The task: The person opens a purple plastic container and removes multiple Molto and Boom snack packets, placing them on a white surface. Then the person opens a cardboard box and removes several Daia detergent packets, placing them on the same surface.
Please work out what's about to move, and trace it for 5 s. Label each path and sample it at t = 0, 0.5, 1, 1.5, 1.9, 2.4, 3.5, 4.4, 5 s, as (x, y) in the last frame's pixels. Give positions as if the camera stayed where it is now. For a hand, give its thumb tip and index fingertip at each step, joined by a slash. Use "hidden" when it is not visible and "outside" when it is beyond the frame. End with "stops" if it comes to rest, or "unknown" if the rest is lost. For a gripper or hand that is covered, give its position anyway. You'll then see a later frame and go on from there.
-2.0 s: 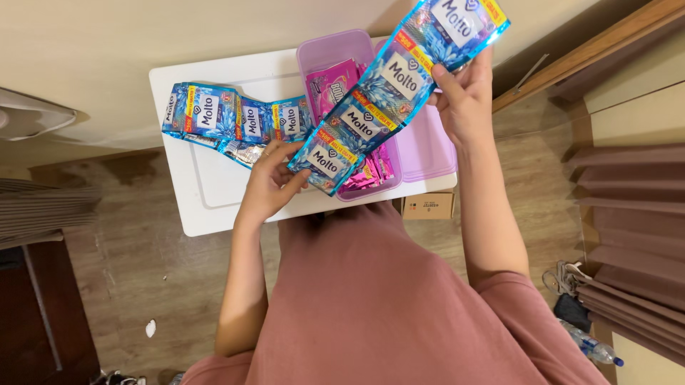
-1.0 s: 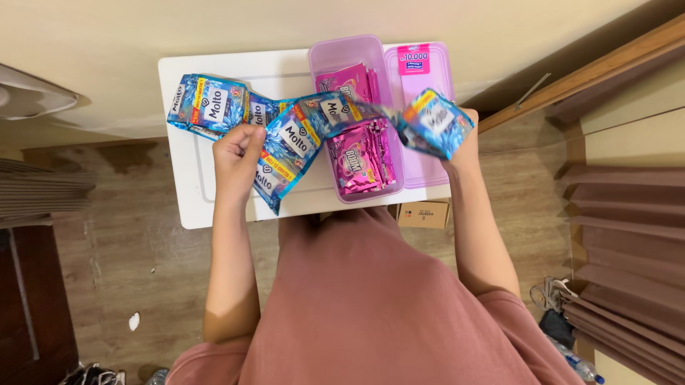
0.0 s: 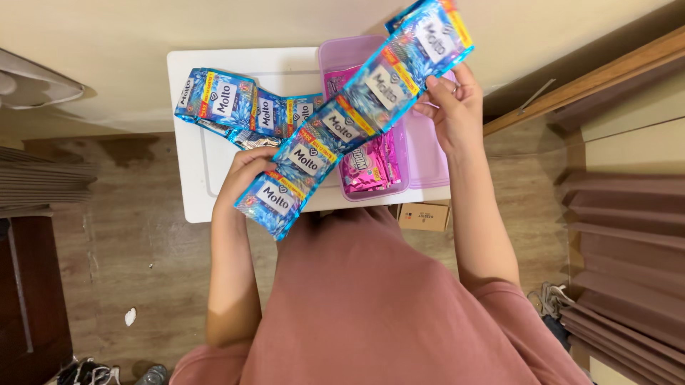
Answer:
blue Molto sachet strip: (359, 109) (259, 122) (247, 153) (278, 147) stops
pink Boom sachet strip: (369, 168) (369, 168) (369, 168) (369, 168) (373, 158) (406, 142) (386, 125) (389, 135) (375, 141)
left hand: (270, 164)/(281, 153) (237, 166)/(232, 141) (249, 154)/(249, 143) (339, 171)/(347, 159) (340, 169)/(347, 152) (362, 158)/(356, 148) (356, 135)/(353, 127) (330, 139)/(329, 133) (328, 142)/(328, 138)
right hand: (430, 79)/(436, 54) (343, 91)/(340, 75) (392, 114)/(385, 101) (379, 178)/(390, 157) (372, 185)/(381, 178) (446, 142)/(438, 135) (384, 169)/(386, 141) (440, 140)/(438, 131) (421, 146)/(415, 136)

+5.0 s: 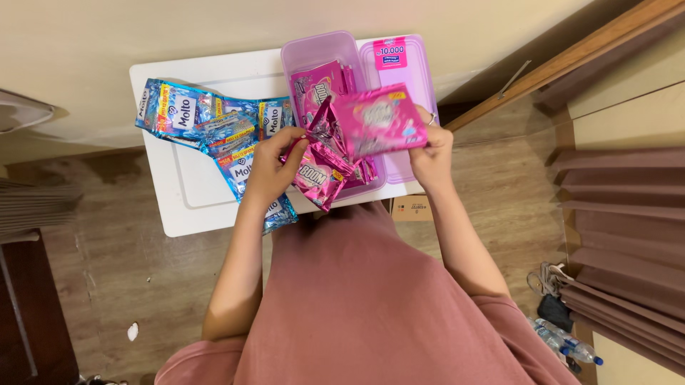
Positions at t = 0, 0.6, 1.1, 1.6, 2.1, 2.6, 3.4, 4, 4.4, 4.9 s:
pink Boom sachet strip: (348, 137) (313, 115) (272, 108) (247, 157) (283, 152) (293, 148) (325, 88) (329, 107) (343, 101) (344, 95)
left hand: (305, 142)/(306, 137) (275, 120)/(279, 113) (198, 109)/(200, 99) (171, 152)/(180, 151) (252, 187)/(259, 179) (242, 174)/(244, 153) (192, 101)/(169, 72) (293, 142)/(306, 135) (344, 166)/(339, 128) (339, 167)/(330, 155)
right hand: (401, 137)/(393, 128) (341, 185)/(353, 127) (325, 195)/(320, 160) (337, 185)/(317, 162) (355, 170)/(342, 149) (384, 141)/(381, 129) (411, 93)/(405, 98) (419, 159)/(413, 123) (415, 152)/(419, 98) (418, 129)/(424, 54)

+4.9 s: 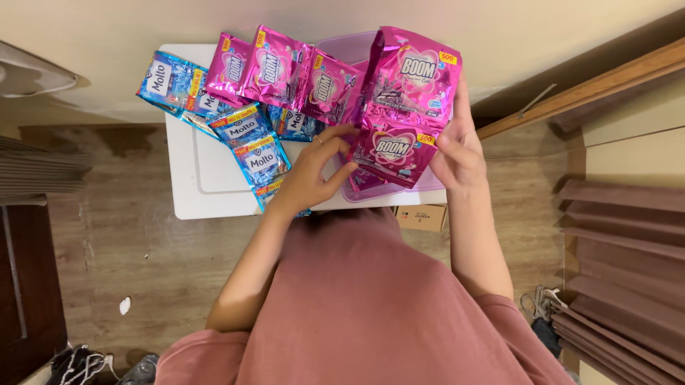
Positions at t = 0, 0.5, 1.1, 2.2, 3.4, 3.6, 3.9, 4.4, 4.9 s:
pink Boom sachet strip: (369, 96) (341, 99) (304, 106) (324, 116) (339, 126) (335, 132) (318, 135) (305, 135) (232, 120)
left hand: (355, 166)/(347, 154) (323, 137)/(319, 126) (217, 91)/(219, 84) (249, 100)/(246, 83) (291, 174)/(304, 159) (297, 137)/(314, 147) (302, 131)/(299, 125) (271, 120)/(260, 95) (97, 90)/(48, 50)
right hand: (440, 138)/(453, 64) (388, 180)/(385, 129) (373, 176)/(370, 161) (413, 167)/(415, 154) (396, 179)/(402, 102) (409, 171)/(405, 145) (383, 190)/(385, 162) (375, 181)/(366, 163) (333, 9)/(335, 14)

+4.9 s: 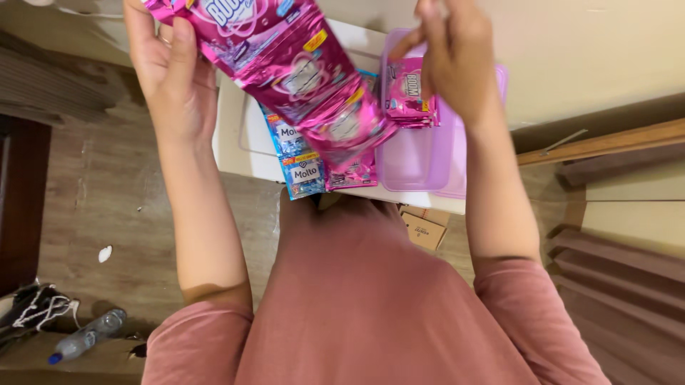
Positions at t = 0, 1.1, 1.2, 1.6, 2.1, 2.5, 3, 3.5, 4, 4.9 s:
pink Boom sachet strip: (300, 86) (297, 64) stops
pink Boom sachet strip: (410, 91) (410, 91) (410, 91) (424, 87) (460, 94) (485, 106) (468, 113) (460, 119) (437, 120) (446, 121)
left hand: (187, 23)/outside (376, 145)/(386, 130) (385, 149)/(397, 135) (383, 151)/(395, 139) (396, 113)/(395, 67) (408, 132)/(403, 115) (398, 141)/(390, 137) (395, 149)/(385, 148) (394, 127)/(393, 127) (392, 78)/(409, 63)
right hand: (422, 7)/(420, 13) (439, 128)/(450, 104) (431, 126)/(446, 102) (400, 109)/(393, 117) (458, 132)/(447, 119) (481, 137)/(472, 121) (474, 135)/(461, 121) (480, 136)/(459, 124) (394, 175)/(407, 140) (424, 158)/(423, 141)

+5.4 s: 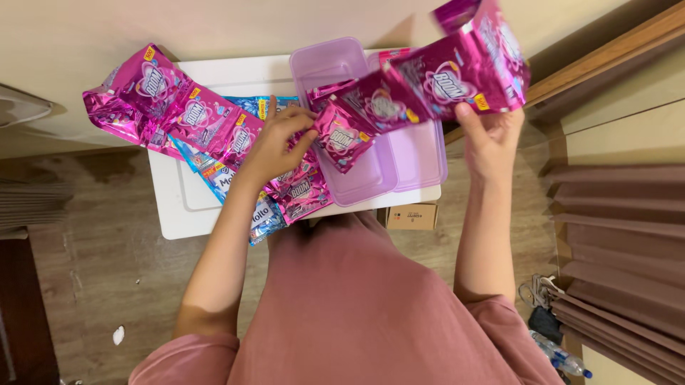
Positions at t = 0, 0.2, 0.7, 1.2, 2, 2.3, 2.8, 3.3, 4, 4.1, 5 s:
pink Boom sachet strip: (417, 91) (408, 102) (367, 129) (357, 126) (353, 126) (335, 123) (285, 76) (312, 103) (322, 104) (324, 105) (261, 112)
left hand: (315, 135)/(312, 133) (293, 131)/(293, 125) (263, 152)/(262, 150) (262, 154)/(262, 152) (271, 142)/(271, 140) (256, 111)/(261, 106) (172, 29)/(183, 3) (177, 88)/(173, 66) (328, 176)/(336, 149) (320, 151)/(331, 131) (114, 131)/(101, 86)
right hand: (458, 108)/(482, 74) (517, 109)/(497, 86) (409, 129)/(418, 119) (391, 138)/(397, 125) (391, 137)/(395, 124) (386, 140)/(389, 115) (356, 142)/(349, 133) (406, 113)/(394, 114) (396, 79)/(349, 78) (413, 87)/(358, 84) (393, 124)/(379, 116)

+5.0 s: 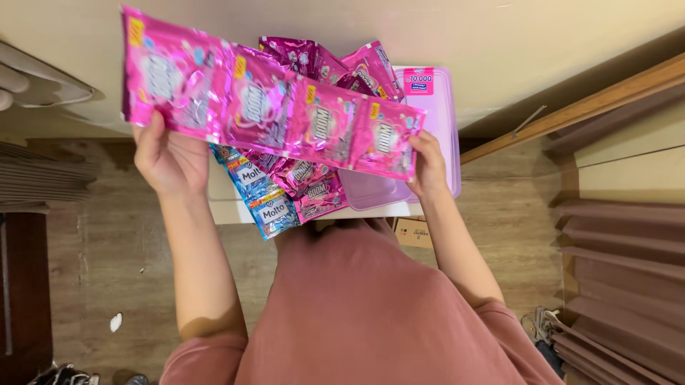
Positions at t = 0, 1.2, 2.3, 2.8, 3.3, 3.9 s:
pink Boom sachet strip: (289, 112) (295, 135) (268, 122) (271, 112) (254, 97) (275, 115)
left hand: (154, 116)/(147, 73) (156, 147)/(196, 111) (172, 185)/(178, 169) (133, 101)/(163, 85) unknown
right hand: (412, 137)/(399, 128) (482, 143)/(469, 131) (374, 108)/(380, 80) (365, 89)/(373, 43) (334, 69)/(337, 32) (348, 173)/(334, 154)

